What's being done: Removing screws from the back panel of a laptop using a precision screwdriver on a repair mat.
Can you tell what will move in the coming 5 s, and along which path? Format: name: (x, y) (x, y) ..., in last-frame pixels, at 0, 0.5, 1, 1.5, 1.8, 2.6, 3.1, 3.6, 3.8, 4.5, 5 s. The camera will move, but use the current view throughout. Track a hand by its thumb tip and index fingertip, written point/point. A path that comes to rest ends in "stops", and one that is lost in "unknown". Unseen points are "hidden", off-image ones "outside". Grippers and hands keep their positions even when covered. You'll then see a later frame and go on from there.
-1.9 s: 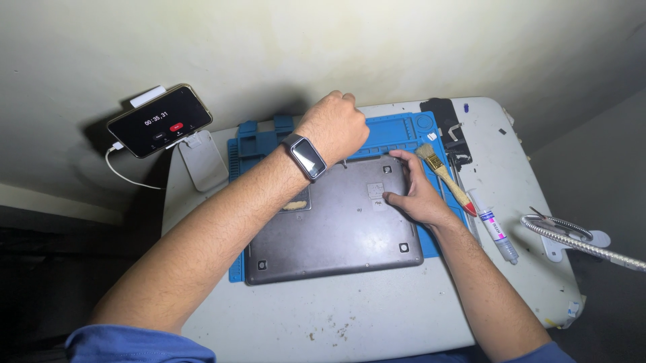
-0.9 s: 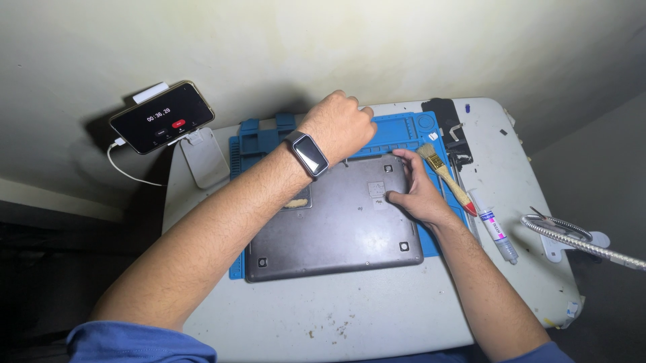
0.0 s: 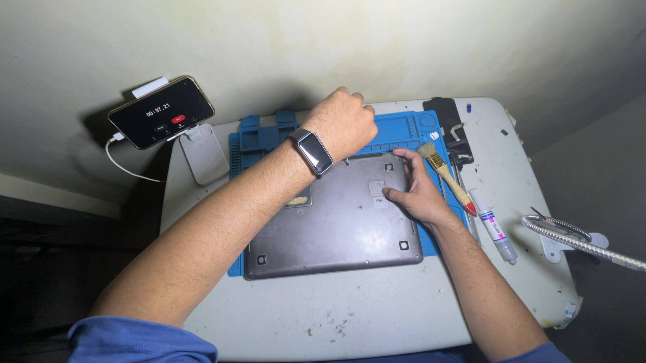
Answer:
precision screwdriver with black handle and taped shaft: (346, 160) (346, 161) (347, 161) (347, 161) (346, 161) (347, 161) (343, 152) (321, 164) (328, 177) (334, 188) (334, 195)
left hand: (356, 125)/(352, 129) (353, 126)/(352, 130) (349, 126)/(348, 132) (353, 122)/(349, 130) (352, 123)/(350, 128) (353, 125)/(351, 130) (335, 120)/(336, 128) (293, 168)/(297, 171) (304, 178)/(307, 183) (313, 199)/(315, 190) (319, 203)/(322, 195)
right hand: (384, 195)/(393, 153) (382, 194)/(394, 152) (385, 195)/(392, 152) (386, 196)/(392, 152) (387, 197)/(392, 152) (389, 196)/(394, 151) (391, 192)/(396, 154) (387, 169)/(394, 150) (383, 171)/(378, 159) (386, 173)/(388, 167) (359, 189)/(357, 185)

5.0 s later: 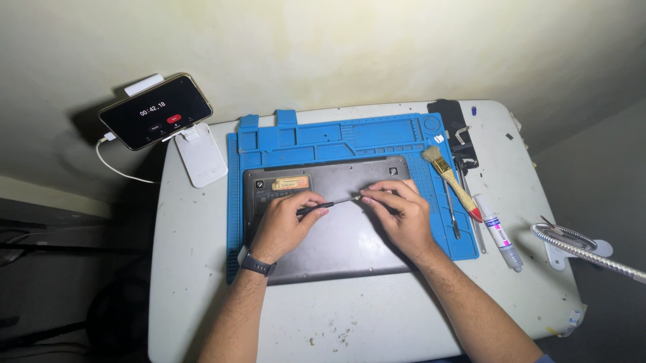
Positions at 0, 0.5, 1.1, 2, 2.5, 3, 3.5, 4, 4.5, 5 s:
precision screwdriver with black handle and taped shaft: (338, 202) (338, 200) (358, 159) (395, 149) (400, 151) stops
left hand: (322, 209)/(325, 200) (320, 207)/(322, 199) (340, 155)/(340, 153) (392, 127)/(386, 135) (426, 125)/(418, 132) (425, 120)/(420, 125) (421, 118)/(414, 125) stops
right hand: (364, 196)/(362, 192) (368, 196)/(369, 177) (420, 166)/(411, 156) (411, 170)/(402, 159) (410, 171)/(406, 160) (410, 171)/(410, 156) (410, 171)/(410, 159) (414, 173)/(411, 159) (414, 174)/(411, 160) (410, 167)/(412, 161)

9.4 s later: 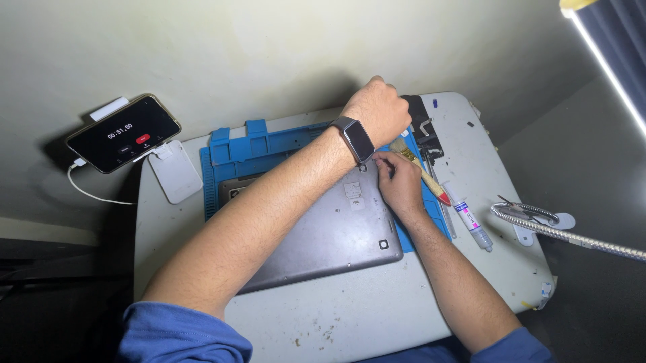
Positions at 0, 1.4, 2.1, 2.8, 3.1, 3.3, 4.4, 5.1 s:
precision screwdriver with black handle and taped shaft: hidden (329, 136) (354, 144) (364, 146) (369, 151) (369, 151) (365, 144) (367, 144)
left hand: (389, 113)/(383, 121) (314, 129)/(311, 120) (345, 122)/(344, 123) (370, 116)/(371, 120) (381, 110)/(378, 119) (385, 110)/(383, 116) (364, 111)/(360, 116) (373, 113)/(370, 117)
right hand: (381, 162)/(374, 156) (380, 160)/(375, 153) (380, 162)/(372, 155) (381, 162)/(372, 154) (382, 162)/(372, 155) (382, 162)/(372, 155) (371, 164)/(379, 150) (362, 172)/(375, 154)

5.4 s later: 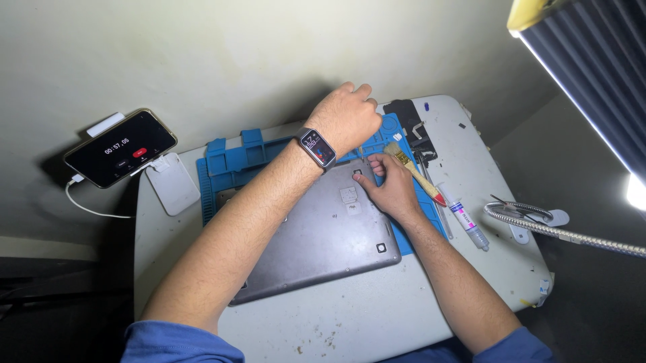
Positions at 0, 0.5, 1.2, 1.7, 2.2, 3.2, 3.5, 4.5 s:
precision screwdriver with black handle and taped shaft: (360, 150) (359, 151) (359, 151) (359, 151) (359, 152) (347, 160) stops
left hand: (364, 120)/(363, 123) (361, 120)/(356, 125) (362, 120)/(356, 125) (357, 121)/(353, 125) (359, 120)/(353, 125) (331, 165)/(332, 157) stops
right hand: (356, 178)/(370, 160) (356, 178)/(371, 161) (356, 178)/(370, 161) (356, 178)/(370, 161) (356, 179)/(370, 161) (376, 172)/(378, 154) stops

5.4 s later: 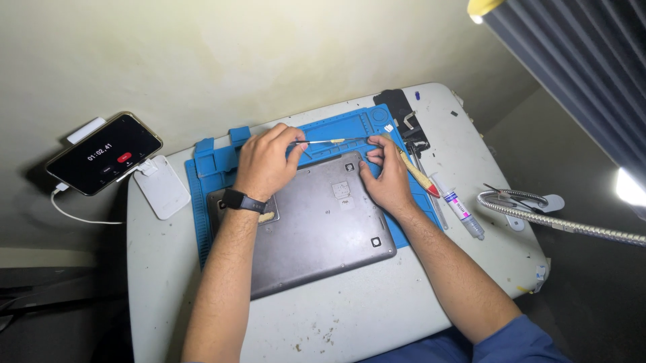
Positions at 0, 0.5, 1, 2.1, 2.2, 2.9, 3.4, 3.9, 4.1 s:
precision screwdriver with black handle and taped shaft: (323, 142) (254, 179) (169, 253) (223, 242) (225, 240) hidden hidden hidden hidden
left hand: (300, 146)/(302, 140) (227, 187)/(228, 188) (147, 266)/(146, 261) (199, 248)/(207, 243) (200, 246)/(210, 241) (251, 212)/(250, 220) (251, 214)/(245, 221) (253, 221)/(247, 226) (259, 223)/(250, 227)
right hand: (364, 164)/(373, 139) (352, 173)/(351, 156) (313, 225)/(308, 201) (303, 247)/(294, 226) stops

